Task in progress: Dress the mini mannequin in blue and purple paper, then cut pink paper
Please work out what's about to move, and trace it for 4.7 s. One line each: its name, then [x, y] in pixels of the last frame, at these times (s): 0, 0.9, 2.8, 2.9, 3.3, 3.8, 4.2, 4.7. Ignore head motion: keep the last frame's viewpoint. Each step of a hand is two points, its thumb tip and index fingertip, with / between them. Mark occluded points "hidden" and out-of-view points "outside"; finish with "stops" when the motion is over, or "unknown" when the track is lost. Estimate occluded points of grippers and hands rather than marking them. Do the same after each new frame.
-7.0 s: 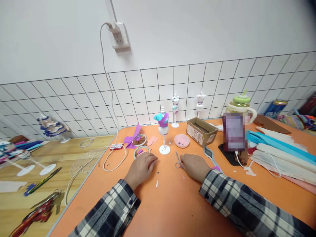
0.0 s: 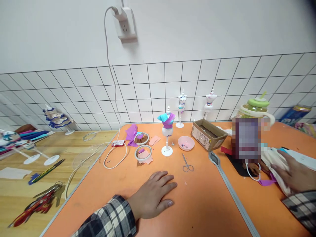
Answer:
purple paper strip: [267, 182] [267, 182] hidden hidden [216, 186] [164, 179] [162, 176] [163, 185]
left hand: [173, 205]/[178, 186] [172, 206]/[177, 186] [172, 206]/[177, 186] [173, 205]/[178, 186] [170, 198]/[174, 175] [158, 171]/[156, 177] [149, 164]/[148, 158] [146, 167]/[145, 155]

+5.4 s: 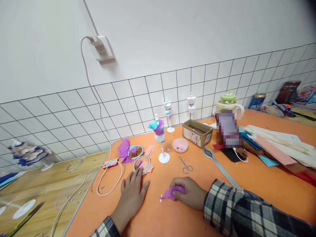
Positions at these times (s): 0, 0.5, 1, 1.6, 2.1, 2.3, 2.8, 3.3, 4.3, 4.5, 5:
purple paper strip: [172, 193] [171, 190] [171, 195] [175, 192] [165, 194] [170, 180] [168, 182] [167, 182] [167, 183] [167, 183] [168, 178]
left hand: [146, 181]/[142, 169] [145, 174]/[143, 175] [140, 179]/[144, 172] [142, 179]/[142, 167] [170, 194]/[171, 185] [167, 182]/[167, 183] [163, 188]/[165, 187] [162, 185]/[164, 187] [162, 188]/[164, 181] [164, 187]/[163, 187] [165, 205]/[172, 188]
right hand: [176, 197]/[171, 196] [174, 191]/[171, 192] [175, 195]/[168, 195] [175, 193]/[171, 192] [172, 189]/[168, 190] [173, 177]/[172, 177] [176, 179]/[176, 181] [171, 188]/[171, 184] [176, 181]/[174, 181] [175, 180]/[174, 182] [177, 177]/[175, 178]

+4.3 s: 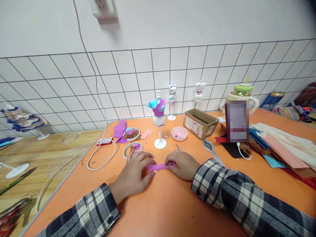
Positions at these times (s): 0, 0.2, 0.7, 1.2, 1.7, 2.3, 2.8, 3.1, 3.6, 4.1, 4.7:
purple paper strip: [159, 167] [159, 168] [160, 163] [161, 161] [158, 167] [155, 170] [161, 169] [160, 169] [159, 168] [163, 167] [156, 169]
left hand: [153, 171]/[156, 165] [155, 170]/[154, 171] [153, 188]/[163, 173] unknown
right hand: [168, 167]/[166, 167] [168, 166]/[166, 167] [170, 163]/[168, 164] [172, 161]/[170, 163] [168, 164]/[167, 165] [165, 169]/[165, 169] [168, 168]/[166, 167] [168, 168]/[167, 164] [163, 182]/[156, 169] [175, 172]/[168, 160] [162, 168]/[163, 169]

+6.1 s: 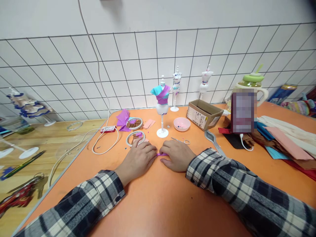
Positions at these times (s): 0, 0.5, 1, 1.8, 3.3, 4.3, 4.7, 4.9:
purple paper strip: [161, 155] [157, 157] [158, 156] [157, 156] [166, 156] [165, 156] [167, 156] [168, 156]
left hand: [156, 156]/[157, 156] [154, 159]/[155, 156] [154, 156]/[154, 158] [164, 181]/[164, 161] [165, 171]/[165, 159] [169, 175]/[169, 158] stops
right hand: [162, 159]/[162, 155] [165, 154]/[165, 156] [163, 156]/[166, 156] [164, 154]/[166, 155] [175, 153]/[174, 156] [176, 170]/[169, 156] [177, 166]/[172, 156] [182, 164]/[177, 156]

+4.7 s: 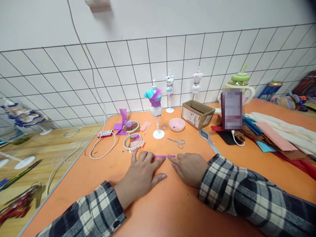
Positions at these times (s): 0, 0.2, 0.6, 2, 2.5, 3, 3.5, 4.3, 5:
purple paper strip: [163, 157] [164, 157] [164, 156] [155, 157] [158, 154] [155, 155] [152, 154] [150, 153] [146, 148]
left hand: [165, 175]/[165, 159] [165, 175]/[165, 159] [164, 171]/[165, 157] [153, 155]/[153, 162] [155, 157]/[154, 155] [151, 154]/[152, 157] [151, 154]/[152, 154] [149, 151]/[148, 155] [141, 145]/[142, 146]
right hand: [173, 165]/[169, 156] [178, 163]/[173, 156] [172, 159]/[169, 152] [158, 153]/[153, 149] [159, 156]/[156, 155] [162, 156]/[159, 154] [161, 156]/[156, 153] [155, 157]/[155, 159] [155, 156]/[155, 160]

